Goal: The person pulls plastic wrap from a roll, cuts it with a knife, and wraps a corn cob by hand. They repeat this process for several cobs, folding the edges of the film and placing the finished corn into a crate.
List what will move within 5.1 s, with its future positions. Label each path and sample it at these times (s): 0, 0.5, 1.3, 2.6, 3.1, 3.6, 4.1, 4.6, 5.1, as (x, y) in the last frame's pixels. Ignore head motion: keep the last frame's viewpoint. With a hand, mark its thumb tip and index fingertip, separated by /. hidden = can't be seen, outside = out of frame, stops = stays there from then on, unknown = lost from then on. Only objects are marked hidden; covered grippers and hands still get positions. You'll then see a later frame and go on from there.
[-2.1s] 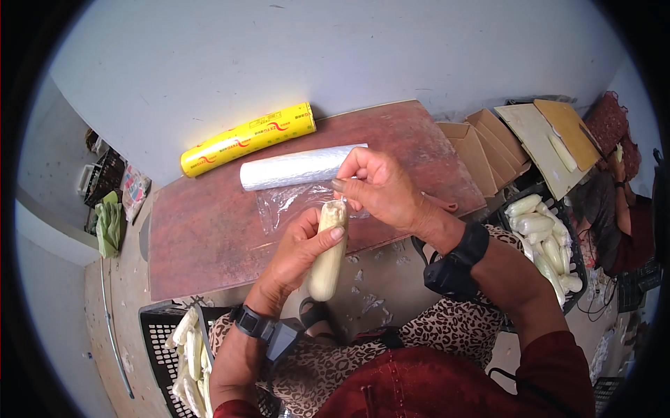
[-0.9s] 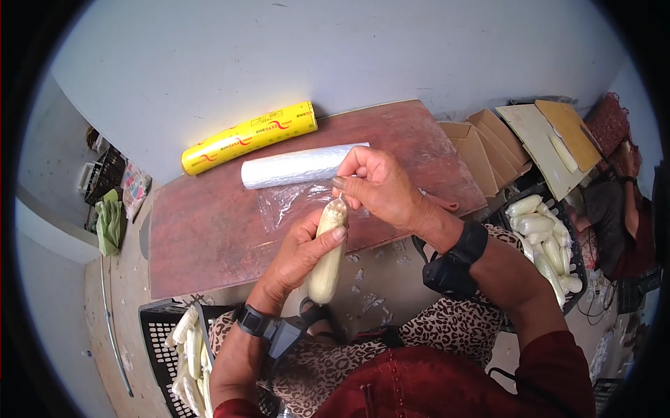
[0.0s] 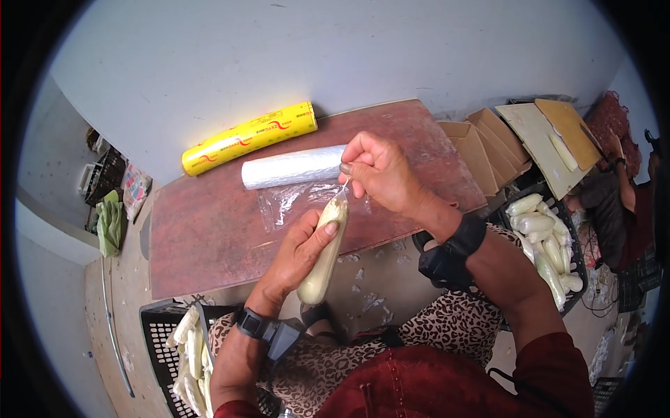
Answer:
film-wrapped corn cob: (323, 249) (327, 257) (334, 286) (338, 299) (334, 301) stops
knife with orange handle: (419, 194) (419, 194) (419, 194) (419, 194) (419, 194) (405, 190) (414, 198) (422, 202) (423, 196)
left hand: (335, 226)/(339, 223) (337, 233)/(342, 231) (346, 258)/(351, 263) (343, 256)/(350, 267) stops
right hand: (344, 165)/(346, 163) (340, 182)/(340, 178) (336, 227)/(339, 220) (336, 242)/(334, 239) (365, 191)/(367, 183) (409, 195)/(413, 186) (414, 203)/(422, 178) (427, 212)/(435, 202) (435, 206)/(434, 196)

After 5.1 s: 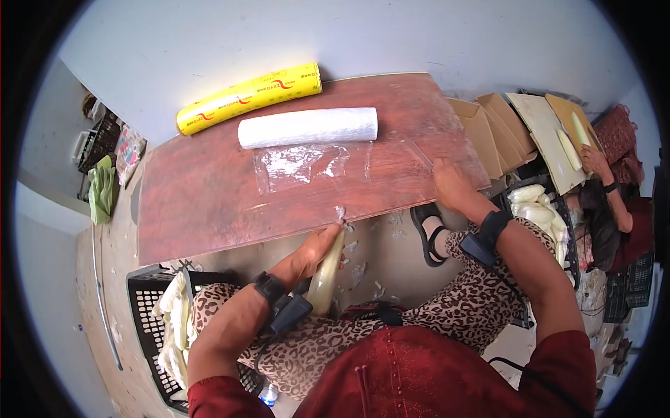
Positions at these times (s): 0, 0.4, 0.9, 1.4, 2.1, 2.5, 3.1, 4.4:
film-wrapped corn cob: (327, 272) (326, 271) (327, 272) (326, 274) (326, 273) (324, 274) (322, 275) (302, 248)
knife with orange handle: (430, 167) (383, 186) (352, 219) (352, 218) (348, 220) (341, 219) (361, 227) hidden
left hand: (339, 220)/(343, 239) (341, 220)/(344, 240) (340, 219)/(345, 239) (336, 221)/(344, 239) (337, 221)/(343, 239) (339, 222)/(344, 237) (339, 223)/(341, 240) (306, 186)/(325, 219)
right hand: (441, 180)/(440, 170) (394, 198)/(393, 184) (370, 227)/(368, 219) (374, 229)/(370, 221) (372, 233)/(364, 222) (368, 232)/(358, 221) (391, 245)/(382, 232) (397, 239)/(388, 234)

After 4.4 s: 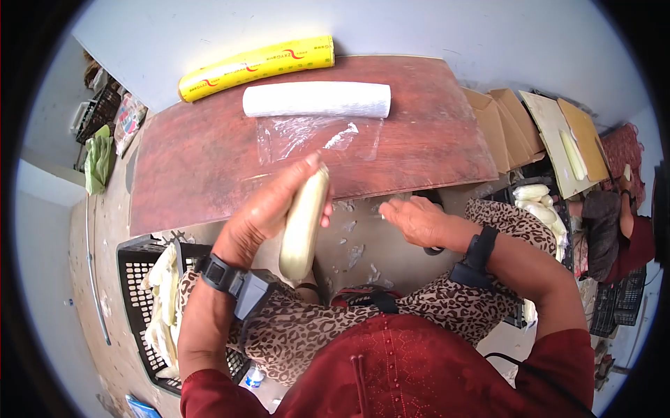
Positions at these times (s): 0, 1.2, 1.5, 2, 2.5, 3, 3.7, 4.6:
film-wrapped corn cob: (305, 222) (328, 218) (331, 218) (329, 216) (340, 206) (331, 172) (340, 171) (324, 167)
left hand: (315, 154)/(332, 192) (335, 162)/(360, 197) (342, 162)/(361, 192) (330, 152)/(358, 193) (349, 195)/(364, 180) (353, 185)/(342, 157) (359, 174)/(343, 110) (323, 149)/(287, 125)
right hand: (402, 222)/(393, 216) (349, 160)/(334, 160) (344, 158)/(340, 161) (342, 155)/(335, 157) (344, 141)/(350, 145) (348, 132)/(351, 137) (353, 115)/(346, 112) (331, 153)/(332, 142)

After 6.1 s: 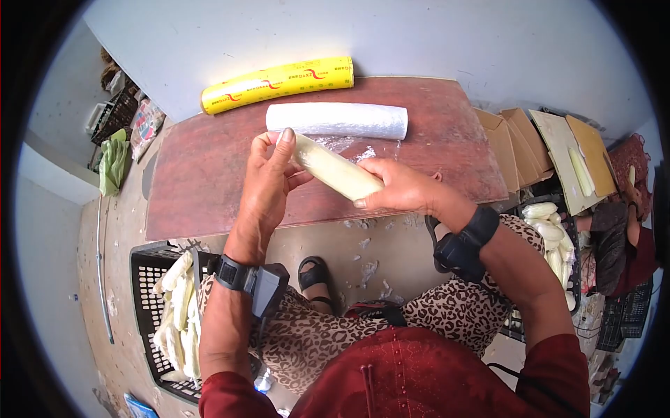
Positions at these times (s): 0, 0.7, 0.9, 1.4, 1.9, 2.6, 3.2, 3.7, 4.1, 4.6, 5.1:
film-wrapped corn cob: (331, 168) (290, 154) (223, 152) (160, 301) (161, 307) hidden hidden hidden hidden hidden hidden
left hand: (286, 130)/(290, 139) (284, 130)/(292, 134) (202, 131)/(216, 132) (147, 307)/(155, 302) (149, 313)/(158, 309) (130, 229)/(134, 226) (347, 154)/(344, 158) (327, 181)/(319, 187) (313, 187)/(303, 186) stops
right hand: (357, 206)/(349, 175) (331, 193)/(324, 178) (326, 182)/(319, 168) (332, 192)/(327, 185) (338, 196)/(334, 190) (354, 170)/(351, 165) (518, 173)/(512, 167) (567, 195)/(577, 189) (577, 186)/(588, 180) (578, 185)/(590, 178) (578, 186)/(585, 191)

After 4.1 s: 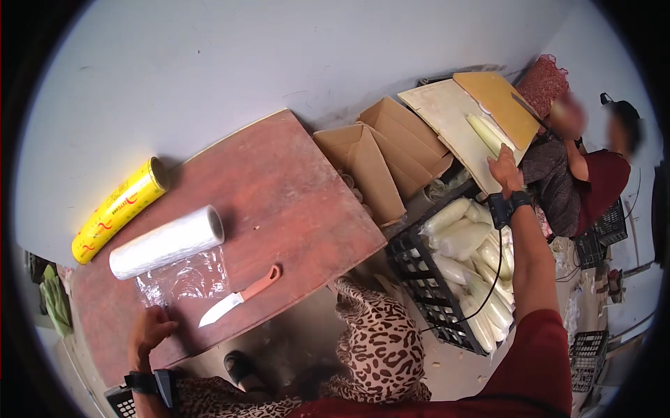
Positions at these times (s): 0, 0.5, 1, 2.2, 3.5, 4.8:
bare pale corn cob: (486, 136) (485, 133) (487, 137) (132, 357) (147, 333) (138, 331)
left hand: (173, 326)/(166, 328) (174, 327)/(166, 326) (175, 327)/(166, 328) (118, 361)/(128, 343) (139, 326)/(149, 324) (124, 325)/(137, 319)
right hand: (490, 158)/(502, 144) (491, 156)/(505, 139) (493, 153)/(503, 153) (162, 389)/(151, 357) (219, 266)/(222, 267) (235, 279)/(239, 277)

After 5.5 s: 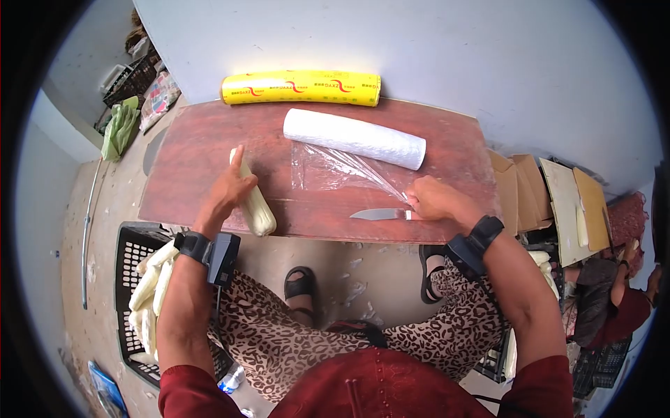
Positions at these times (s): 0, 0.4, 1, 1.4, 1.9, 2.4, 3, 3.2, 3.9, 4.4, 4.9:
knife with orange handle: (400, 214) (400, 214) (400, 214) (400, 214) (400, 214) (400, 214) (400, 214) (400, 214) (402, 213) (415, 219) (446, 186)
bare pale corn cob: (252, 195) (258, 200) (273, 191) (271, 189) (261, 188) (259, 190) (260, 190) (257, 191) (261, 190) (255, 192) (249, 196)
left hand: (251, 180)/(242, 152) (271, 185)/(274, 184) (287, 176)/(284, 172) (287, 176)/(285, 171) (281, 176)/(275, 174) (281, 178)/(271, 171) (293, 178)/(271, 169) (286, 181)/(265, 170) (293, 179)/(273, 173) (283, 188)/(262, 176) (272, 191)/(255, 180)
right hand: (414, 204)/(418, 202) (415, 202)/(419, 201) (417, 202)/(419, 201) (419, 199)/(421, 199) (418, 202)/(420, 201) (414, 210)/(418, 203) (422, 210)/(417, 204) (426, 210)/(421, 207) (423, 232)/(425, 213) (436, 221)/(440, 214) (455, 205)/(459, 202)

